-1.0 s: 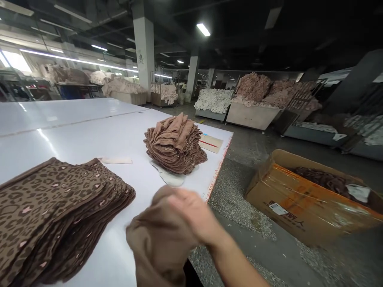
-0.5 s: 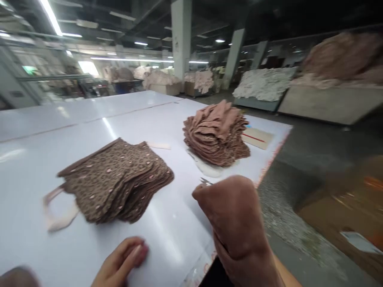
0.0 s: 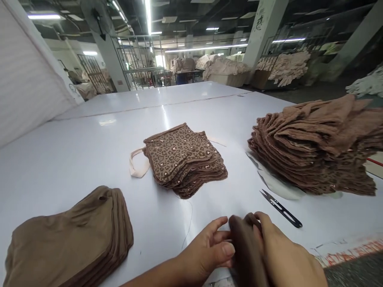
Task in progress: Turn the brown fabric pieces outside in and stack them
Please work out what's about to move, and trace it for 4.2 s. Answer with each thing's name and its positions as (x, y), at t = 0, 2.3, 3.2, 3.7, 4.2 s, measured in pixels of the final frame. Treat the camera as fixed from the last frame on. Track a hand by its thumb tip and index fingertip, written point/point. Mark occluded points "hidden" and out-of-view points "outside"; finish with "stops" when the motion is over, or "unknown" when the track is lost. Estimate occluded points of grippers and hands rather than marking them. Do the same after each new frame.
plain brown fabric piece: (247, 251) (231, 240) (213, 235) (194, 208) (73, 203)
left hand: (235, 256)/(233, 222) (180, 187)/(183, 196) (203, 261)/(195, 211) (196, 237)/(188, 231) outside

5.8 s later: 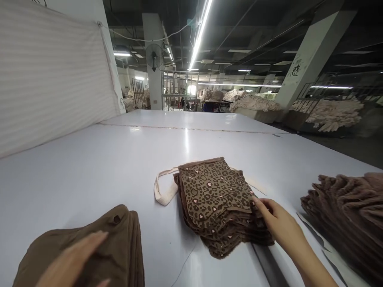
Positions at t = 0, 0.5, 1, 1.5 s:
leopard-print fabric piece: (214, 190) (233, 234) outside outside

